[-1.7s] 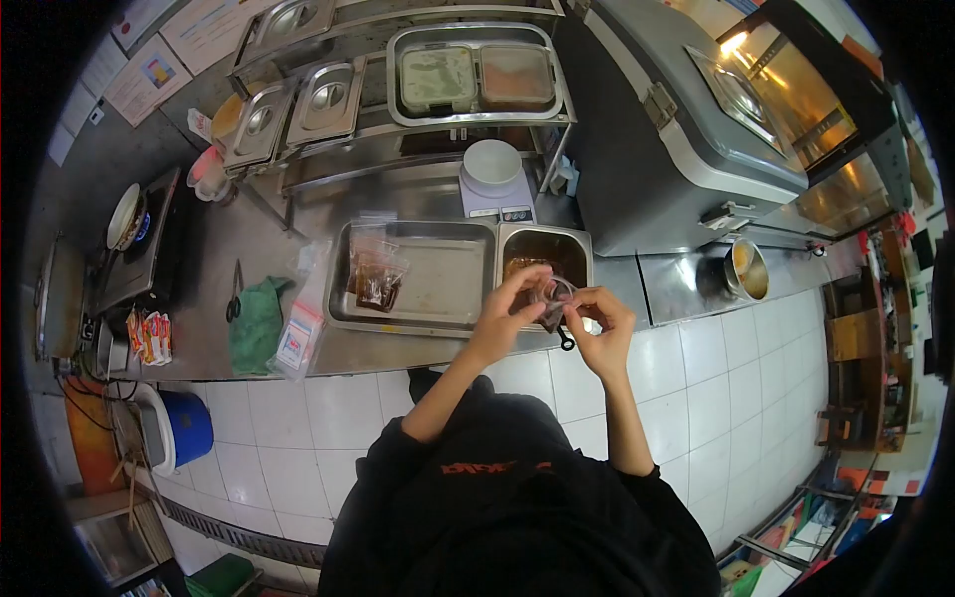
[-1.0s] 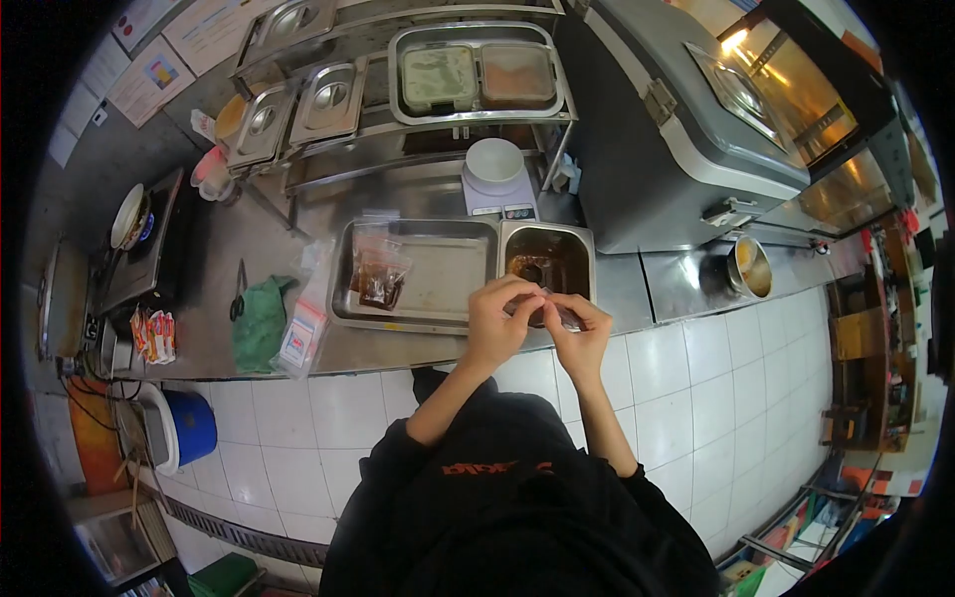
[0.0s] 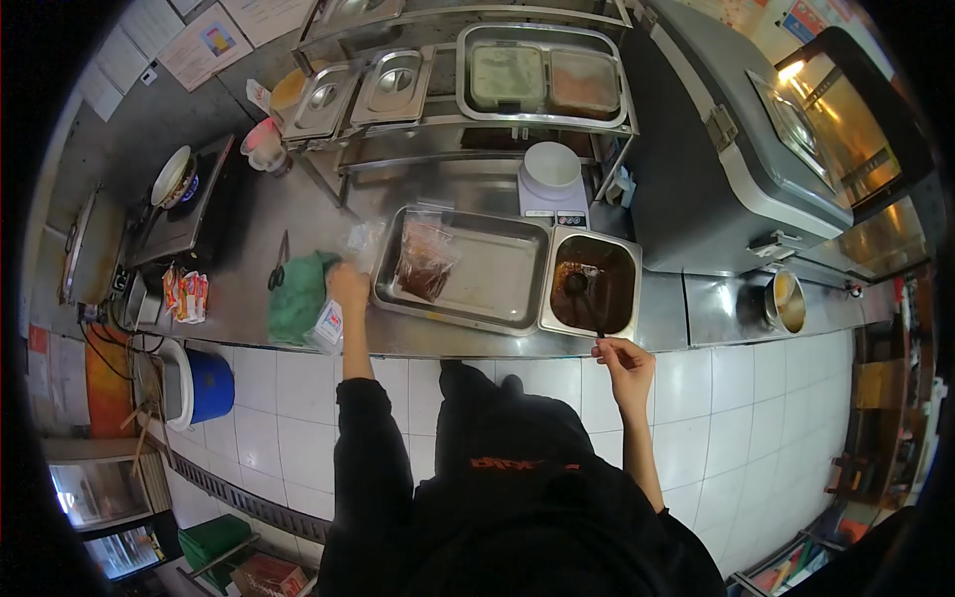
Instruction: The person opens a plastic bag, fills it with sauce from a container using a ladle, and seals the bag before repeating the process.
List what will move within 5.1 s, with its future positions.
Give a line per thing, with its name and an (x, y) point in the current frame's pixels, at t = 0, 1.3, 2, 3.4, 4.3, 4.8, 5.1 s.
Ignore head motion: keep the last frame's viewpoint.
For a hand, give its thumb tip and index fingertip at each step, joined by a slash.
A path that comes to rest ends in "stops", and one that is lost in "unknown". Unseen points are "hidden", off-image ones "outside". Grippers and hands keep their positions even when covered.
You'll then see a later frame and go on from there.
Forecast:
black ladle: (588, 306) (588, 306) (588, 306) (588, 306) (605, 303) (631, 304) (629, 325)
steel sauce container: (592, 285) (592, 285) (592, 285) (592, 285) (592, 285) (616, 290) (614, 288)
clear plastic zip bag: hidden (560, 337) (539, 340) (531, 377) (551, 307) (594, 303) (597, 305)
left hand: (362, 270)/(352, 256) (544, 359)/(542, 354) (527, 326)/(520, 329) (546, 357)/(566, 340) (563, 306)/(567, 294) (603, 312)/(590, 292) (607, 318)/(589, 294)
right hand: (603, 343)/(599, 339) (552, 349)/(553, 351) (553, 367)/(548, 357) (565, 347)/(560, 348) (625, 328)/(629, 307) (660, 317)/(648, 302) (653, 323)/(646, 320)

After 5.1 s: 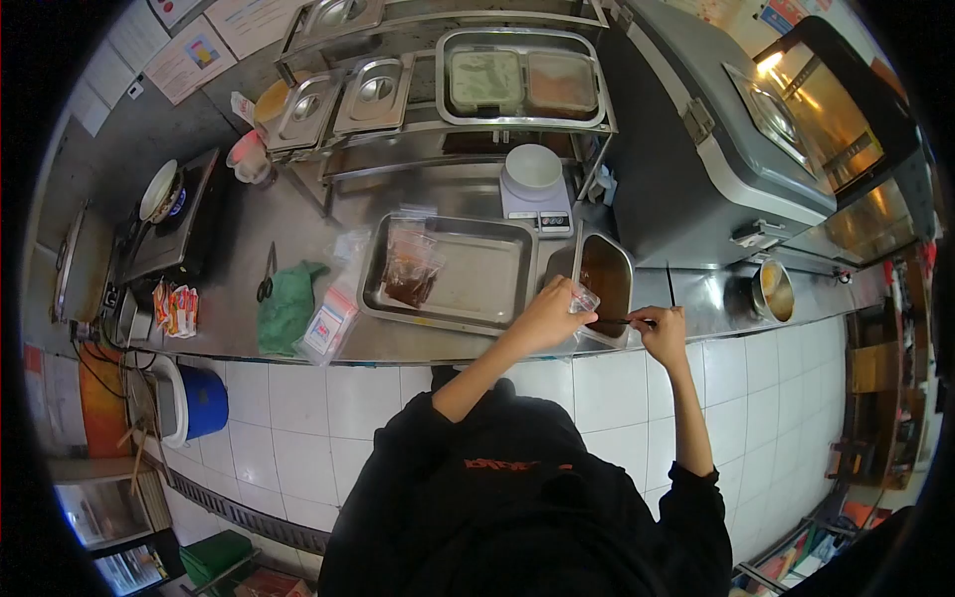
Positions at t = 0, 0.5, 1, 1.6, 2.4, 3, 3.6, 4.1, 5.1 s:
black ladle: (615, 321) (601, 301) (663, 251) (682, 228) (672, 240) (641, 258) hidden hidden (610, 312)
clear plastic zip bag: (582, 303) (548, 303) (563, 267) (595, 258) (598, 250) (572, 275) (600, 295) (585, 318) (417, 263)
left hand: (593, 315)/(574, 293) (558, 307)/(548, 287) (568, 282)/(558, 240) (601, 277)/(586, 228) (606, 270)/(590, 218) (578, 293)/(566, 249) (595, 307)/(595, 265) (579, 301)/(573, 297) (375, 248)/(367, 243)
right hand: (640, 318)/(632, 316) (631, 310)/(627, 303) (695, 276)/(694, 268) (725, 261)/(724, 251) (727, 276)/(725, 268) (672, 289)/(667, 280) (597, 317)/(609, 293) (604, 321)/(604, 316) (618, 338)/(614, 339)

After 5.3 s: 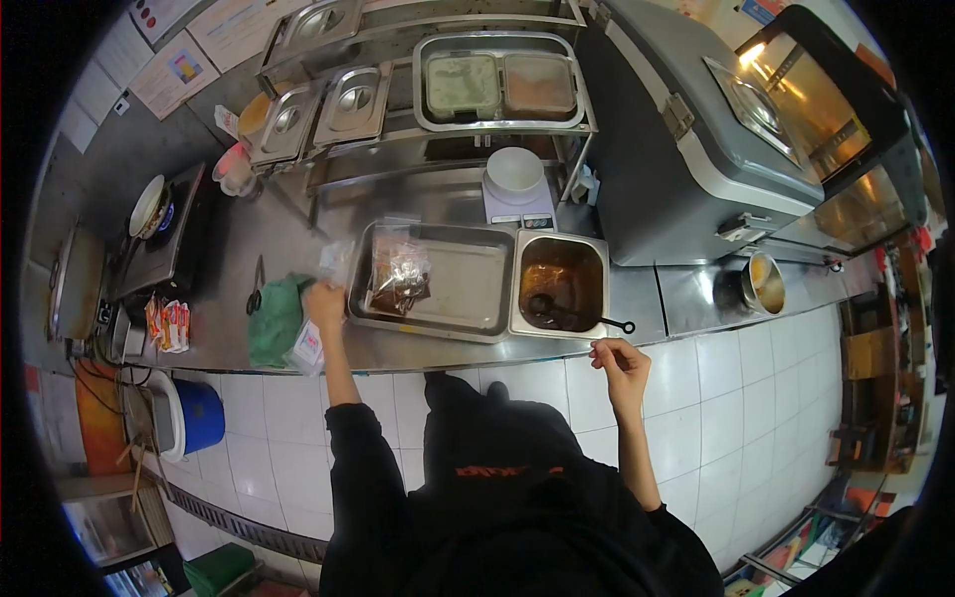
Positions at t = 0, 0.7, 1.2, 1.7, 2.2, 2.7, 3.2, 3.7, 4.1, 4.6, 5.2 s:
black ladle: (580, 315) (580, 315) (580, 315) (580, 315) (580, 315) (580, 315) (580, 315) (580, 315) (580, 315) (577, 313) (607, 303)
steel sauce container: (560, 285) (560, 285) (560, 285) (560, 285) (560, 285) (560, 285) (560, 285) (560, 285) (560, 285) (560, 285) (593, 284)
clear plastic zip bag: hidden (322, 262) (519, 306) (544, 323) (540, 356) (517, 363) (563, 336) (519, 384) (511, 385) (504, 321) (569, 301)
left hand: (340, 281)/(330, 280) (307, 269)/(303, 271) (516, 324)/(485, 292) (535, 344)/(532, 342) (523, 351)/(513, 353) (511, 340)/(503, 341) (533, 334)/(527, 329) (542, 378)/(555, 366) (527, 382)/(540, 366) (510, 324)/(520, 308) (576, 316)/(571, 296)
right hand: (599, 341)/(594, 342) (577, 344)/(573, 343) (543, 332)/(534, 333) (534, 347)/(540, 345) (554, 362)/(550, 354) (540, 389)/(532, 380) (597, 319)/(591, 315) (553, 370)/(544, 363) (540, 376)/(536, 367) (597, 317)/(616, 283) (620, 308)/(620, 306)

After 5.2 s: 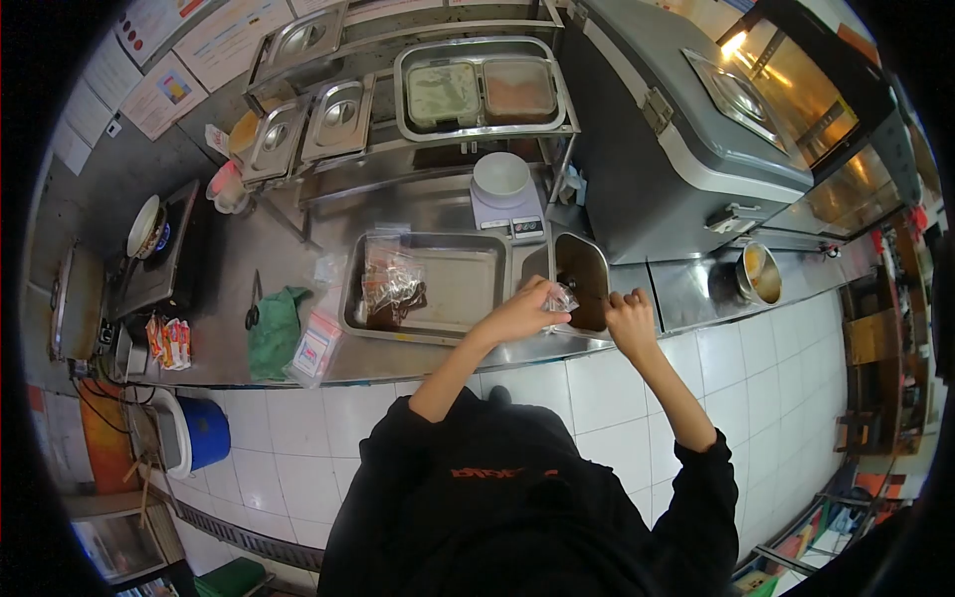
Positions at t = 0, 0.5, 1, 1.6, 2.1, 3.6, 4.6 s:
black ladle: (594, 301) (595, 310) (588, 308) (635, 250) (640, 236) (628, 290) (542, 320)
steel sauce container: (576, 284) (575, 282) (562, 284) stops
clear plastic zip bag: (558, 301) (562, 301) (528, 304) (540, 274) (564, 264) (488, 301) (534, 338)
left hand: (566, 316)/(561, 297) (573, 319)/(559, 295) (534, 308)/(534, 289) (553, 291)/(541, 246) (584, 281)/(567, 231) (521, 294)/(500, 256) (532, 318)/(532, 319)
right hand: (612, 307)/(612, 304) (606, 306)/(601, 303) (621, 309)/(614, 304) (675, 268)/(671, 260) (690, 257)/(686, 248) (634, 304)/(633, 295) (543, 337)/(544, 330)

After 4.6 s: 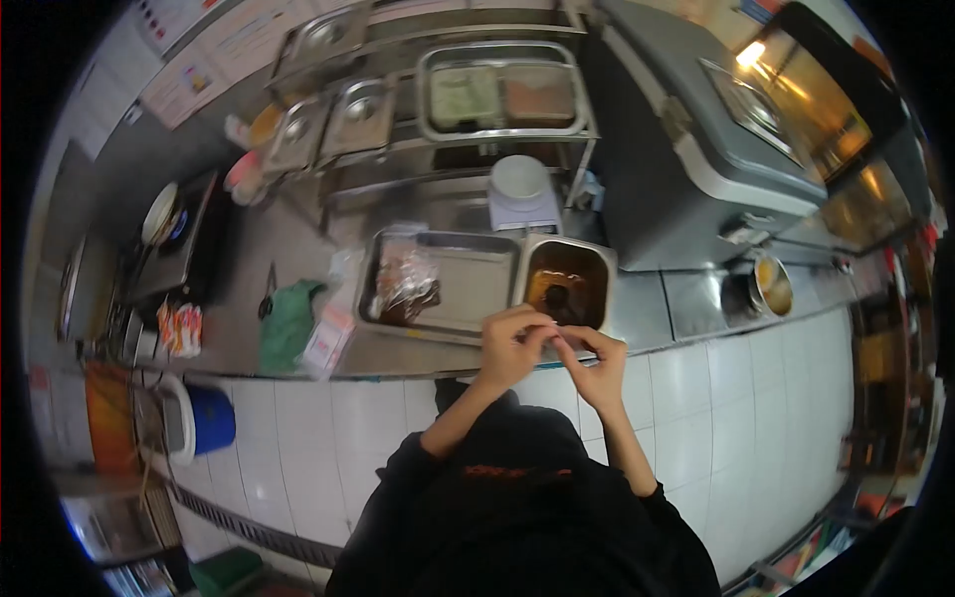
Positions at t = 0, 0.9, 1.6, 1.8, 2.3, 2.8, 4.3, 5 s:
black ladle: (561, 307) (561, 307) (561, 307) (561, 307) (561, 307) (561, 307) (572, 316) (605, 296)
steel sauce container: (566, 285) (566, 285) (566, 285) (566, 285) (566, 285) (566, 285) (566, 285) (593, 293)
clear plastic zip bag: (546, 340) (410, 279) stops
clear plastic zip bag: hidden hidden (518, 314) (535, 305) (550, 327) (527, 339) (491, 316) (561, 299)
left hand: (546, 319)/(546, 321) (350, 267)/(337, 268) (495, 313)/(487, 311) (504, 309)/(490, 298) (539, 353)/(528, 350) (514, 323)/(507, 322) (503, 297)/(508, 294) (563, 297)/(551, 299)
right hand: (556, 339)/(557, 331) (567, 359)/(565, 359) (511, 338)/(503, 330) (540, 318)/(538, 320) (546, 344)/(544, 344) (541, 360)/(536, 350) (591, 320)/(611, 307) (625, 313)/(621, 302)

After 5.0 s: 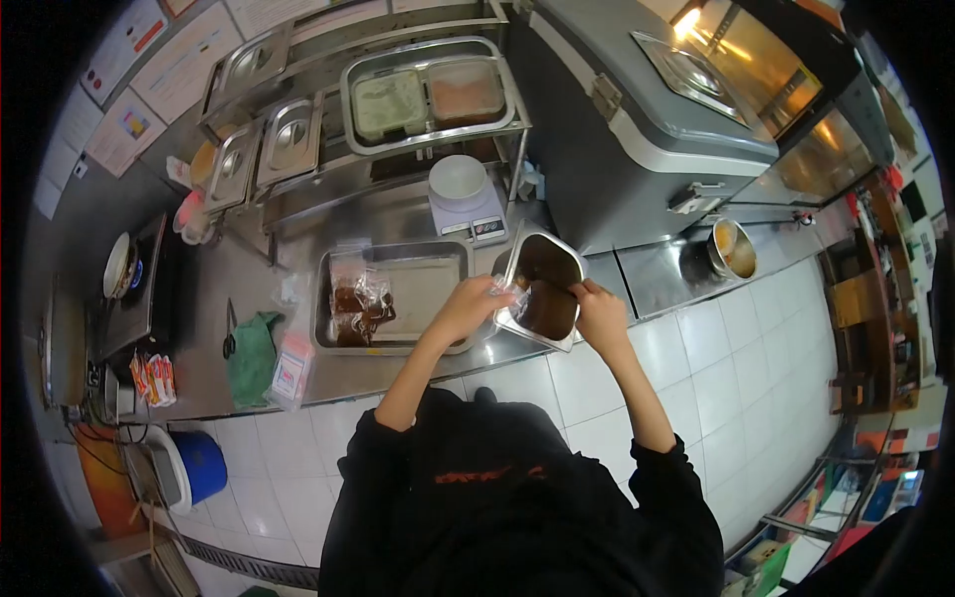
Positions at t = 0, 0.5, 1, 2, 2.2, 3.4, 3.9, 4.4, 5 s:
black ladle: (555, 287) (570, 289) (573, 322) (582, 274) (598, 244) (584, 231) (570, 229) (568, 261) hidden
clear plastic zip bag: (510, 297) (511, 302) (527, 301) (475, 294) (495, 287) (517, 261) (519, 258) (503, 273) (505, 291)
left hand: (511, 295)/(501, 298) (517, 298)/(509, 294) (537, 304)/(525, 296) (488, 300)/(477, 272) (511, 300)/(493, 258) (535, 269)/(519, 225) (527, 275)/(514, 230) (511, 284)/(497, 241) (512, 303)/(498, 254)
right hand: (580, 301)/(575, 290) (601, 301)/(596, 295) (606, 316)/(595, 315) (618, 298)/(610, 286) (646, 276)/(639, 258) (663, 262)/(651, 249) (633, 268)/(627, 253) (606, 287)/(601, 274) (502, 306)/(505, 295)

